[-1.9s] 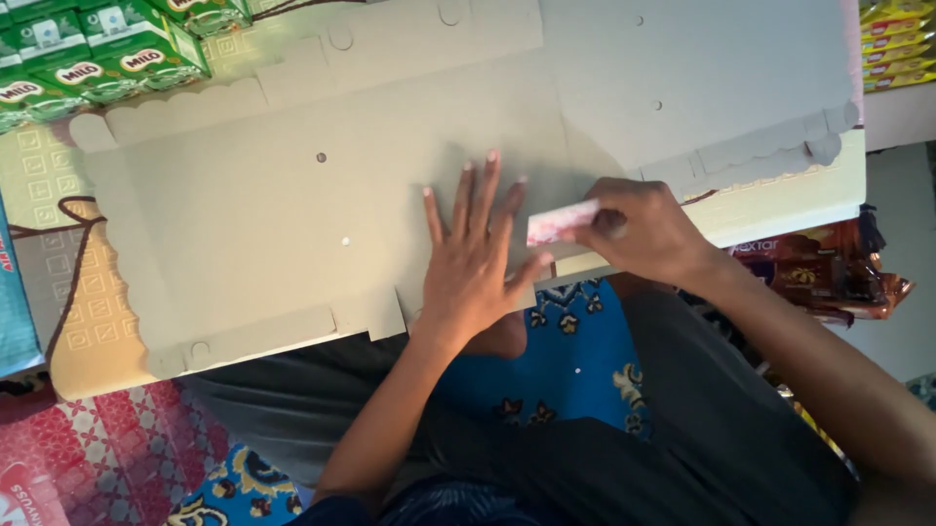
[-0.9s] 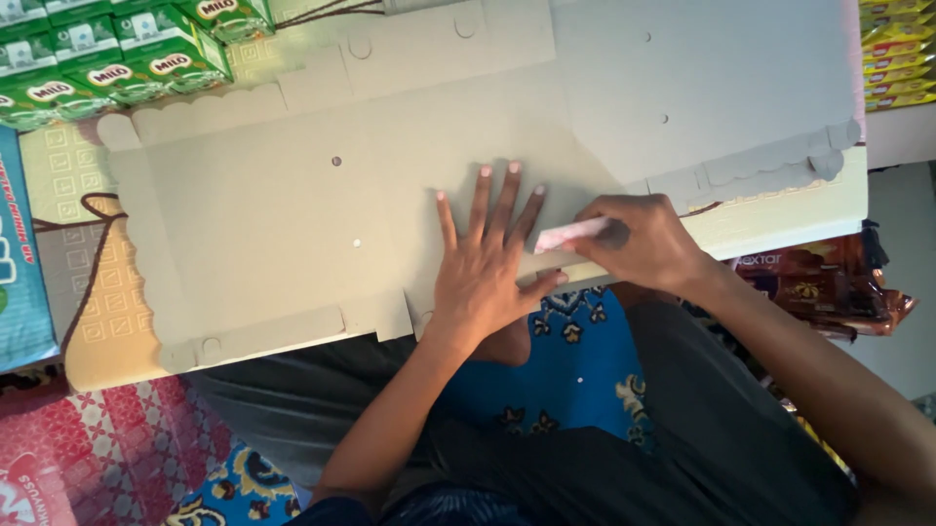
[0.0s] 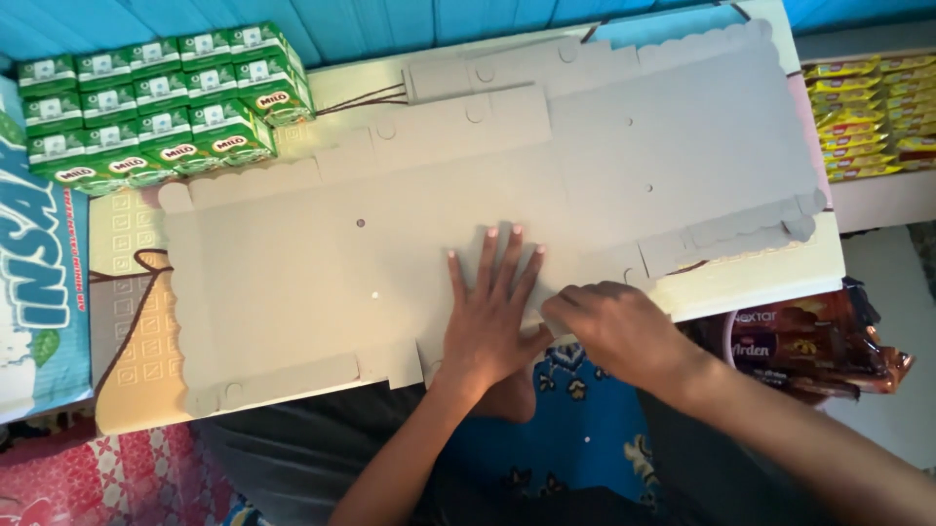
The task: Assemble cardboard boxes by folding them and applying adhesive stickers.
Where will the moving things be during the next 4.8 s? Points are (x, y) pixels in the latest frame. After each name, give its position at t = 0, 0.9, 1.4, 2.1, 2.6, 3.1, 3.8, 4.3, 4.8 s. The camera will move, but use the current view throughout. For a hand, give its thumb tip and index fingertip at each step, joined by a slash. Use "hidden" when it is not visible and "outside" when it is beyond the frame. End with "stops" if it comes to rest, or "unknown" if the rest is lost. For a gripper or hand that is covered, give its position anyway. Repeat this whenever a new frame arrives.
left hand: (552, 330)/(544, 249) (563, 327)/(539, 248) (565, 329)/(540, 247) (565, 328)/(542, 247) (567, 327)/(544, 249) (547, 319)/(546, 300) (548, 294)/(531, 291) (543, 303)/(527, 300) (555, 339)/(513, 245)
right hand: (575, 325)/(550, 313) (559, 300)/(538, 286) (555, 305)/(544, 270) (579, 283)/(600, 286) (602, 264)/(589, 277) (528, 246)/(527, 176) stops

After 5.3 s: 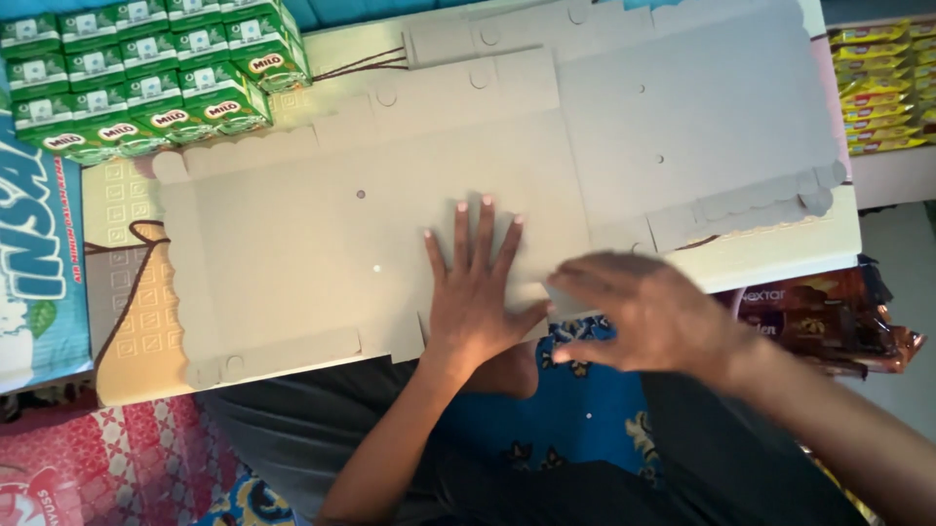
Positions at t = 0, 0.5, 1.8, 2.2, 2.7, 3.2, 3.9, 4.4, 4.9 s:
left hand: (553, 312)/(520, 220) (554, 311)/(520, 220) (557, 306)/(517, 218) (557, 304)/(518, 216) (558, 305)/(518, 217) (562, 302)/(521, 234) (551, 307)/(561, 296) (557, 263)/(546, 267) (555, 266)/(536, 269)
right hand: (550, 358)/(544, 284) (575, 286)/(553, 271) (587, 275)/(587, 262) (589, 291)/(585, 269) (586, 276)/(589, 260) (599, 299)/(590, 259) (573, 260)/(601, 245) (595, 253)/(597, 243) (592, 253)/(596, 244)

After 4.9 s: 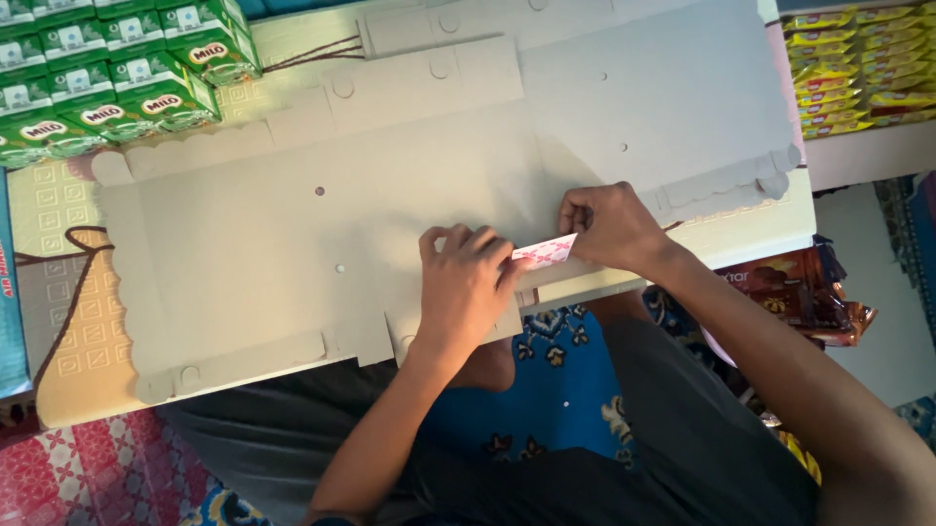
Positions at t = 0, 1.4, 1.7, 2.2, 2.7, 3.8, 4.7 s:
left hand: (526, 259)/(507, 262) (525, 267)/(502, 267) (525, 269)/(505, 268) (523, 279)/(515, 253) (554, 249)/(550, 136) (546, 253)/(544, 146) (525, 248)/(516, 121)
right hand: (563, 243)/(566, 234) (563, 250)/(573, 247) (561, 250)/(572, 247) (565, 275)/(570, 250) (584, 305)/(577, 284) (566, 268)/(561, 273) (566, 266)/(552, 266)

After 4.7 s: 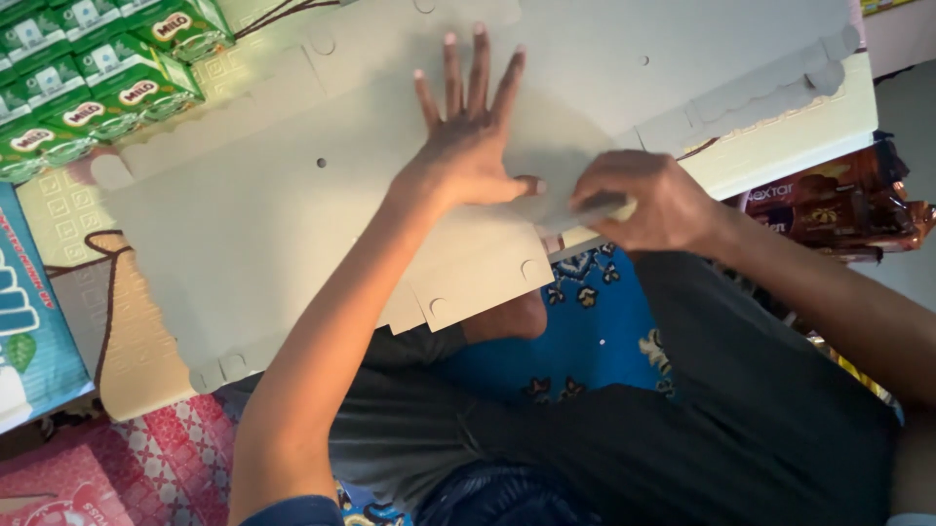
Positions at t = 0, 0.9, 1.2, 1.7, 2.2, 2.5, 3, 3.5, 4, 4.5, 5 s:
left hand: (544, 191)/(519, 48) (567, 196)/(529, 31) (581, 191)/(548, 42) (583, 186)/(547, 44) (541, 164)/(549, 45) (542, 199)/(522, 40) (533, 205)/(506, 57) (534, 206)/(507, 57) (538, 208)/(507, 59) (539, 209)/(507, 58) (550, 202)/(509, 58)
right hand: (591, 205)/(576, 207) (609, 218)/(590, 220) (607, 220)/(600, 224) (586, 195)/(587, 188) (583, 194)/(590, 177) (611, 208)/(590, 199) (573, 204)/(573, 193) (565, 207)/(571, 194) (566, 201)/(564, 181) (567, 201)/(571, 180) (577, 205)/(581, 184)

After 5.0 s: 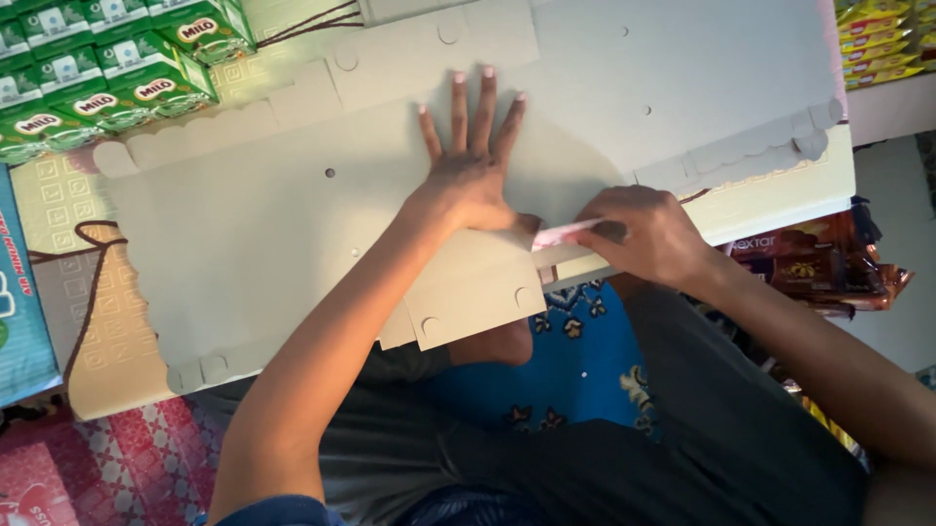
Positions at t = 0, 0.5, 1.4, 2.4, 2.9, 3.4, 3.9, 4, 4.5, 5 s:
flat die-cut cardboard box blank with pink printed underside: (484, 145) (486, 144) (478, 151) (471, 159) (468, 168) stops
left hand: (548, 235)/(520, 96) (546, 233)/(519, 95) (539, 201)/(498, 75) (448, 349)/(430, 295) (451, 352)/(389, 274) (451, 351)/(386, 273) (449, 345)/(413, 282) stops
right hand: (572, 241)/(578, 221) (573, 240)/(579, 225) (570, 311)/(557, 244) (520, 322)/(508, 272) (529, 327)/(515, 266) (531, 313)/(519, 268) (531, 305)/(520, 268) stops

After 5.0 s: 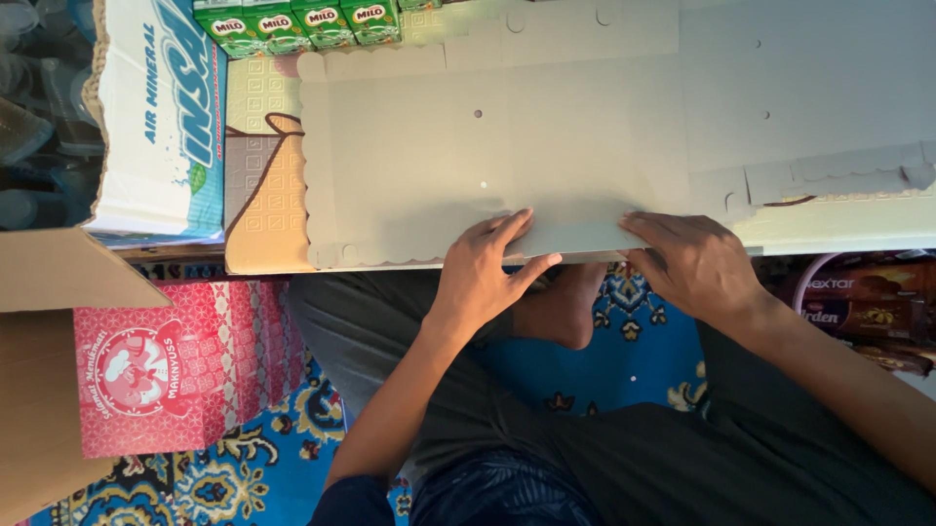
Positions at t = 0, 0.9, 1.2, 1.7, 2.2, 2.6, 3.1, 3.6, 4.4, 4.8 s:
left hand: (556, 259)/(530, 211) (552, 264)/(531, 214) (608, 320)/(603, 271) (746, 438)/(775, 421) (727, 431)/(761, 418) (724, 421)/(753, 405) (709, 443)/(744, 417) (692, 448)/(720, 430) (706, 442)/(742, 409) (686, 446)/(716, 422)
right hand: (626, 252)/(624, 223) (628, 251)/(626, 222) (624, 244)/(626, 219) (623, 230)/(618, 203) (600, 209)/(596, 196) (634, 228)/(604, 214) (607, 216)/(604, 209) (586, 217)/(588, 211) (574, 220)/(583, 217) (554, 219)/(566, 228)

